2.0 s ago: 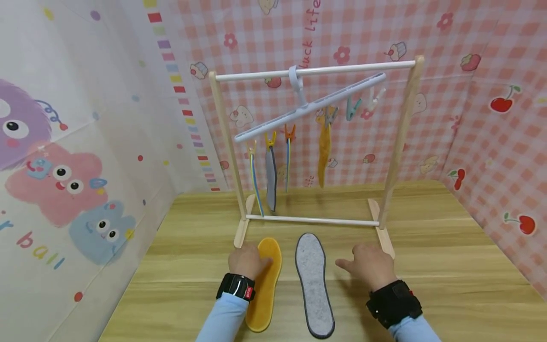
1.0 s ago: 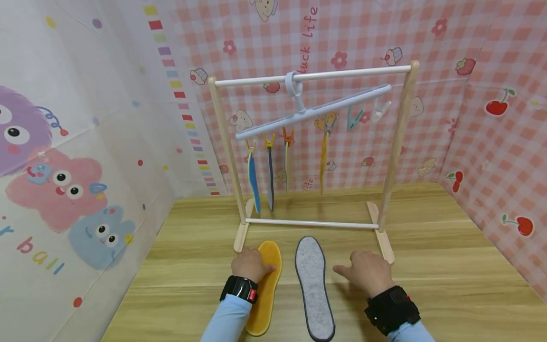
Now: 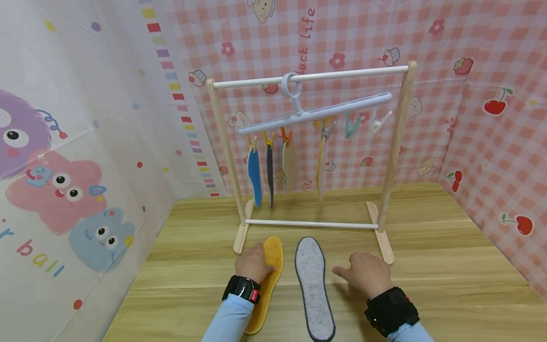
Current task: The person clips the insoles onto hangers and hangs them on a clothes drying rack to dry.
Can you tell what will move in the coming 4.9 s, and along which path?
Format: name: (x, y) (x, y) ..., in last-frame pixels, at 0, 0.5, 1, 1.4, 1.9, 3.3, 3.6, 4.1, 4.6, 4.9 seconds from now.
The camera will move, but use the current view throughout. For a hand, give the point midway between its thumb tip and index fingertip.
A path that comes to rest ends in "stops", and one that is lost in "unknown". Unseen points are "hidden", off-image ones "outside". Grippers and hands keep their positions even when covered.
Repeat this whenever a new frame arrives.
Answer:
yellow insole: (266, 285) (266, 284) (269, 278) (269, 272) (271, 261) (290, 216) (296, 210) (306, 195) (316, 187) (322, 182)
left hand: (268, 258) (268, 256) (269, 251) (271, 247) (272, 238) (286, 211) (291, 206) (300, 195) (309, 191) (315, 184)
right hand: (338, 267) (338, 268) (338, 268) (339, 268) (339, 268) (344, 256) (346, 250) (350, 229) (354, 189) (353, 155)

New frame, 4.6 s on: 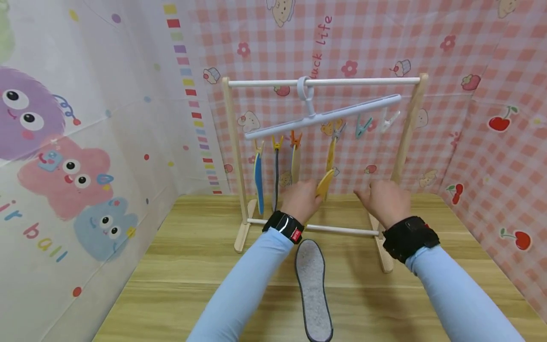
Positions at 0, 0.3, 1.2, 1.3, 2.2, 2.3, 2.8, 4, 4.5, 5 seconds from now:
yellow insole: (321, 190) (328, 185) (345, 168) (345, 166) (348, 159) (349, 157) (349, 155) (350, 175) (348, 166) (348, 166)
left hand: (314, 193) (320, 188) (337, 174) (337, 174) (337, 169) (338, 167) (338, 163) (335, 184) (318, 198) (309, 206)
right hand: (359, 195) (360, 160) (354, 132) (354, 131) (353, 129) (352, 131) (350, 134) (351, 150) (354, 156) (358, 168)

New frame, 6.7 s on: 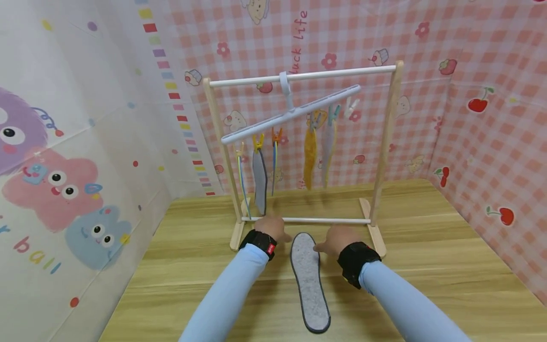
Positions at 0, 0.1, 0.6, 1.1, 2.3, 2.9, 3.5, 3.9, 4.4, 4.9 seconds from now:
gray felt insole with dark edge: (309, 282) (309, 282) (309, 282) (309, 282) (310, 282) (310, 280) (310, 279) (309, 279) (310, 280) (319, 271)
left hand: (285, 234) (284, 236) (281, 240) (279, 239) (277, 244) (275, 244) (276, 243) (277, 243) (277, 239) (277, 238)
right hand: (319, 247) (317, 250) (311, 258) (309, 259) (307, 258) (307, 255) (305, 256) (304, 256) (308, 255) (319, 245)

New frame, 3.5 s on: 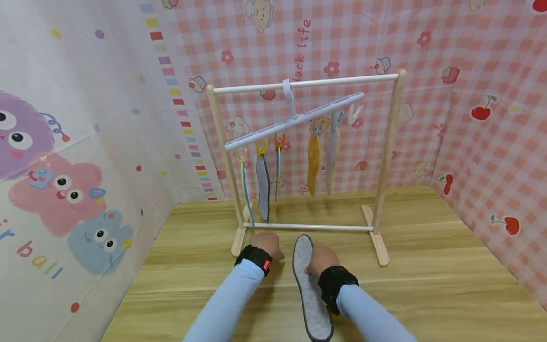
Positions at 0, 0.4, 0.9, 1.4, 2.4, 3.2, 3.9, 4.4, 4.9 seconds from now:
gray felt insole with dark edge: (311, 287) (311, 287) (311, 287) (321, 278) (338, 248) (347, 235) (354, 229) stops
left hand: (278, 250) (278, 249) (278, 245) (279, 244) (295, 215) (323, 177) (353, 143) (364, 130) (362, 121)
right hand: (306, 263) (306, 263) (309, 262) (320, 253) (341, 226) (350, 216) (357, 211) stops

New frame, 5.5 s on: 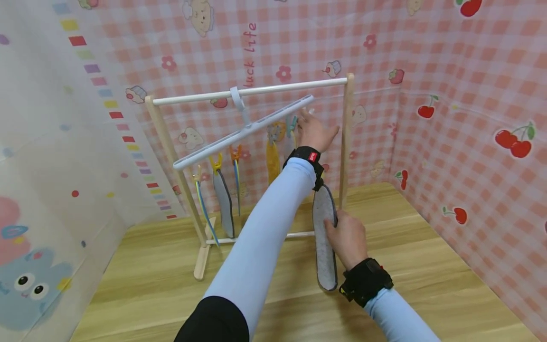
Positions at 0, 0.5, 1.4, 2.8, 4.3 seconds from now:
gray felt insole with dark edge: (323, 238) (325, 238) (326, 239) (329, 215) hidden
left hand: (316, 118) (310, 115) (312, 115) (329, 136) unknown
right hand: (324, 219) (325, 218) (326, 218) (329, 198) unknown

